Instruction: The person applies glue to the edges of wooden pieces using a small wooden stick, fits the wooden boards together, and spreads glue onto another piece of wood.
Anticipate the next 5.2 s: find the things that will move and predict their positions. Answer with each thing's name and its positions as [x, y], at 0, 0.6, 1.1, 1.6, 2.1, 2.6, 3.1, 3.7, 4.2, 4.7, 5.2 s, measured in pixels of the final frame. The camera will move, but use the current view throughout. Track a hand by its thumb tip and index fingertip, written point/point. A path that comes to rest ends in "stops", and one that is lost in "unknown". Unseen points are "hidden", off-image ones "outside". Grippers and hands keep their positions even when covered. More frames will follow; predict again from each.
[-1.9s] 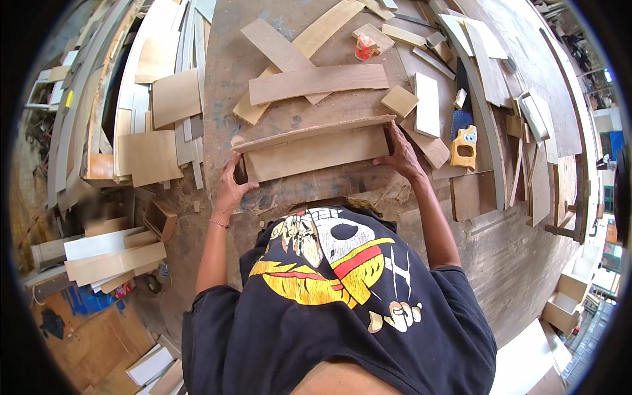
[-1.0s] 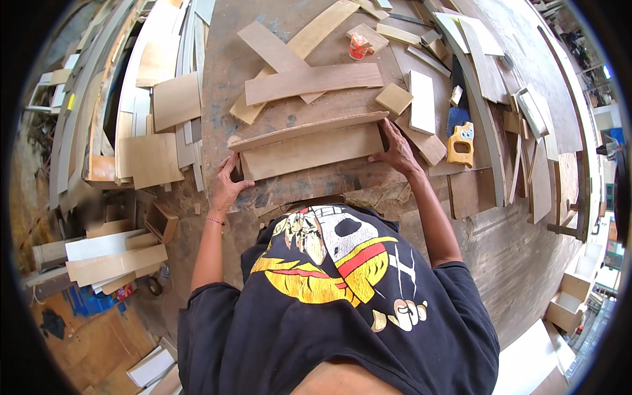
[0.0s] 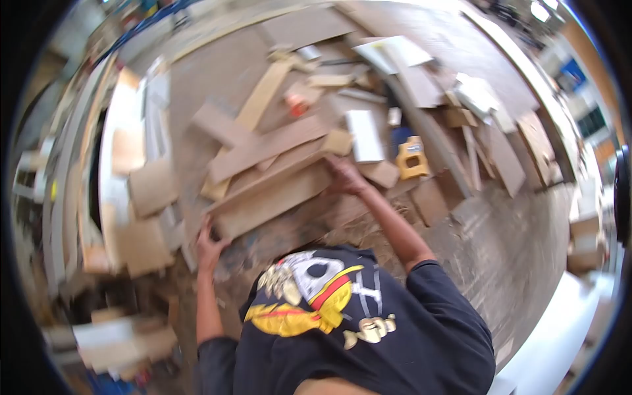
small square plywood piece: [337, 142] [337, 142] [337, 142] [337, 142] [337, 142] [337, 142] [337, 142] [337, 142] [342, 148] [325, 164] [323, 163]
left hand: [229, 242]/[207, 216] [229, 238]/[195, 211] [230, 238]/[202, 213] [230, 239]/[201, 214] [228, 237]/[199, 213] [229, 237]/[202, 215] [231, 237]/[193, 212] [231, 217]/[210, 202] [307, 192]/[307, 176] [305, 180]/[305, 166] [307, 158]/[308, 149]
right hand: [324, 196]/[325, 154] [320, 193]/[323, 150] [321, 193]/[323, 153] [323, 193]/[328, 151] [319, 193]/[323, 152] [319, 193]/[324, 152] [321, 194]/[324, 150] [340, 158]/[338, 142] [345, 152]/[348, 142] [328, 171]/[330, 162] [325, 172]/[327, 162]

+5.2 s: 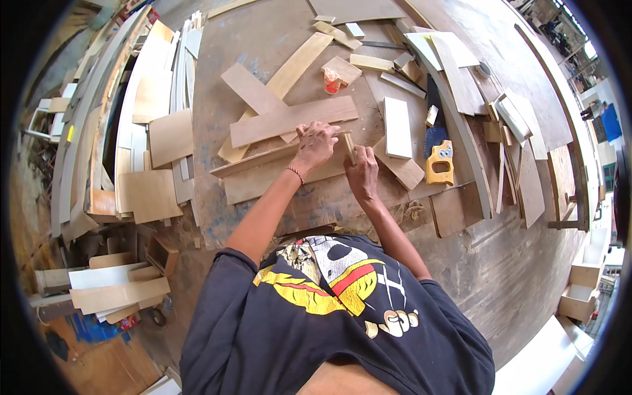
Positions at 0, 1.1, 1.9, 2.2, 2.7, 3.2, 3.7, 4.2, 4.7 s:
left hand: [334, 140]/[337, 131] [335, 139]/[339, 130] [337, 137]/[340, 131] [334, 139]/[338, 130] [333, 141]/[338, 134] [330, 142]/[337, 137] [338, 143]/[343, 133] [334, 141]/[343, 134] [321, 138]/[324, 121]
right hand: [349, 158]/[354, 148] [351, 148]/[358, 148] [348, 148]/[357, 144] [361, 156]/[367, 153] [353, 154]/[359, 149] [352, 154]/[358, 149] [346, 152]/[356, 145] [347, 152]/[353, 145] [363, 152]/[366, 145]

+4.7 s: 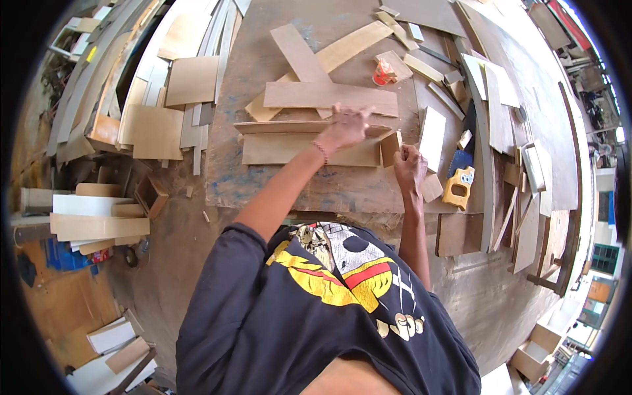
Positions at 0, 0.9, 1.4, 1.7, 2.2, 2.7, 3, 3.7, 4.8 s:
small square plywood piece: [391, 148] [406, 150] [406, 150] [406, 150] [406, 150] [406, 150] [406, 150] [392, 174] [384, 172]
left hand: [362, 126]/[370, 110] [252, 148]/[238, 134] [252, 147]/[232, 132] [252, 147]/[232, 132] [252, 147]/[233, 132] [252, 148]/[231, 135] [308, 151]/[299, 129] [398, 164]/[397, 165] [390, 172]/[385, 170]
right hand: [398, 153]/[402, 147] [374, 145]/[388, 133] [376, 147]/[387, 134] [376, 147]/[388, 134] [377, 146]/[388, 133] [387, 148]/[398, 138] [413, 155]/[431, 150] [401, 191]/[416, 175] [422, 146]/[445, 143]

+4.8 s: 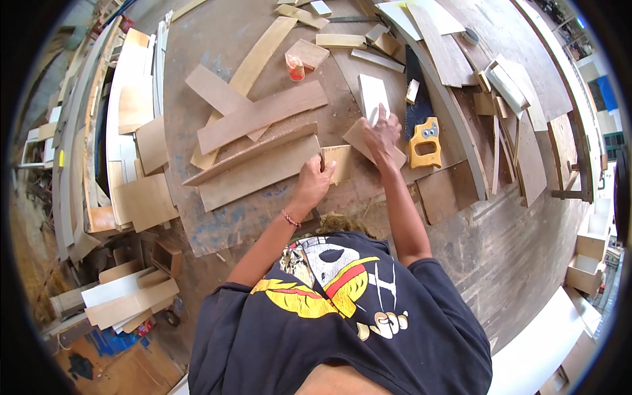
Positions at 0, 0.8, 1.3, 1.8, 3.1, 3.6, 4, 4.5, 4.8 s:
small square plywood piece: [337, 164] [330, 171] [347, 170] [346, 169] [311, 184] [311, 189] [307, 187] [299, 184] [304, 193]
white rectangular sanding block: [375, 104] [339, 144] [378, 142] [376, 147] [352, 207] [345, 178] [335, 164] [307, 170] [337, 163]
left hand: [332, 166]/[329, 165] [335, 174]/[335, 161] [341, 176]/[339, 164] [338, 184]/[333, 172] [295, 194]/[299, 187] [294, 199]/[297, 195] [289, 194]/[295, 192] [283, 196]/[291, 194] [286, 202]/[294, 198]
right hand: [359, 122]/[385, 107] [344, 175]/[351, 153] [369, 166]/[380, 150] [365, 173]/[378, 156] [327, 238]/[349, 225] [315, 216]/[332, 200] [311, 205]/[324, 186] [291, 209]/[302, 191] [312, 202]/[324, 185]

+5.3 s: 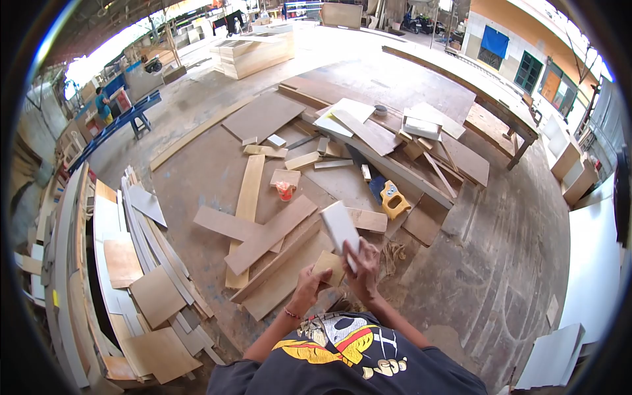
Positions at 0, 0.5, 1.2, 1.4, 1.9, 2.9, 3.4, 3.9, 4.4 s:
white rectangular sanding block: [342, 234] [325, 247] [342, 235] [329, 246] [346, 231] [330, 245] [339, 237] [355, 224] [352, 223]
right hand: [344, 261]/[347, 243] [338, 271]/[338, 253] [343, 262]/[346, 245] [334, 272]/[336, 254] [343, 260]/[347, 242] [337, 267]/[342, 250] [342, 262]/[345, 247] [352, 251]/[358, 236] [349, 250]/[355, 236]

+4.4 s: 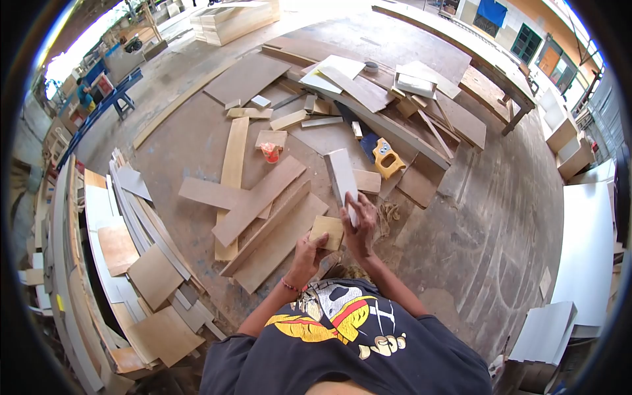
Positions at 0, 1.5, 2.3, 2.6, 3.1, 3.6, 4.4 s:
white rectangular sanding block: [343, 185] [344, 180] [330, 200] [349, 179] [318, 206] [332, 195] [329, 201]
right hand: [341, 214]/[347, 198] [341, 209]/[349, 191] [334, 223]/[341, 205] [353, 201]/[357, 185] [329, 232]/[330, 212] [333, 221]/[337, 204] [330, 226]/[333, 210]

